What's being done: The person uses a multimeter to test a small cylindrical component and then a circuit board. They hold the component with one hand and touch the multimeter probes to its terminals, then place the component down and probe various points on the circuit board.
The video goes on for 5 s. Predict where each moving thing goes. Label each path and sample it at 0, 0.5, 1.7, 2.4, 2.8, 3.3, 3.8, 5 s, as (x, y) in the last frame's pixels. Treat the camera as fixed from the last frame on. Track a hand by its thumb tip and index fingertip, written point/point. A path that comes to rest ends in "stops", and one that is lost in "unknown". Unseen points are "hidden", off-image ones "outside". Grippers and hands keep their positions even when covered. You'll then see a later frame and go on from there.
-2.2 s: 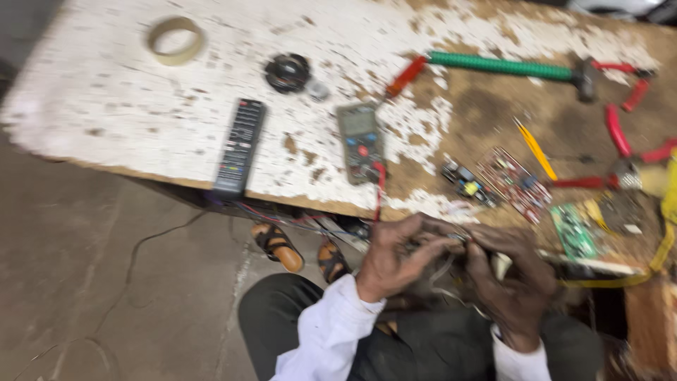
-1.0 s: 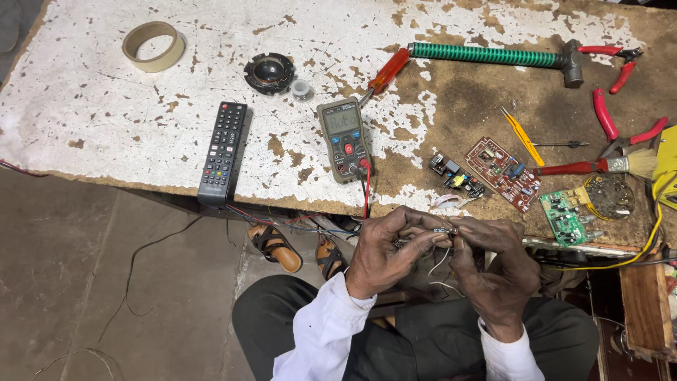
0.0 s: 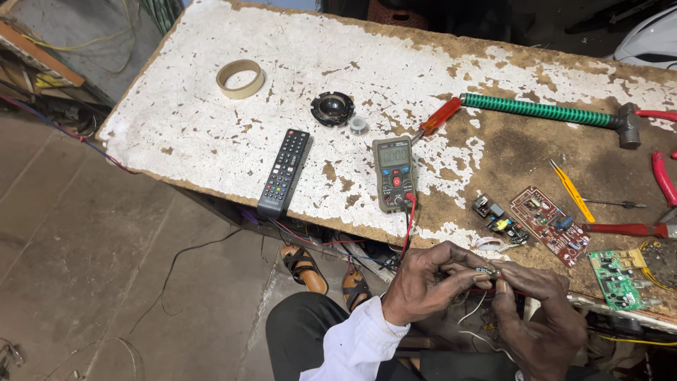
left hand: (473, 274)/(478, 263) (472, 280)/(461, 256) (471, 276)/(473, 265) (475, 280)/(477, 267) (465, 273)/(468, 265) (468, 274)/(472, 264) stops

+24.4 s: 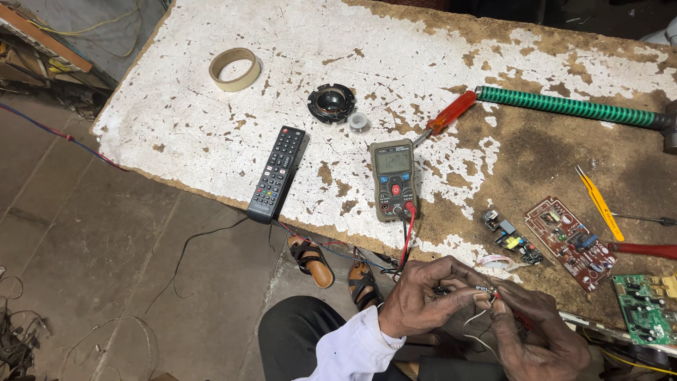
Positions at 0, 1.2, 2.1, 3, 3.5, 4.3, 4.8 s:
small cylindrical component with wires: (481, 288) (483, 288) (483, 291) (477, 274) (480, 279) stops
left hand: (472, 293)/(476, 284) (471, 294)/(476, 284) (471, 294)/(477, 285) (467, 279)/(476, 270) (474, 285)/(478, 279) stops

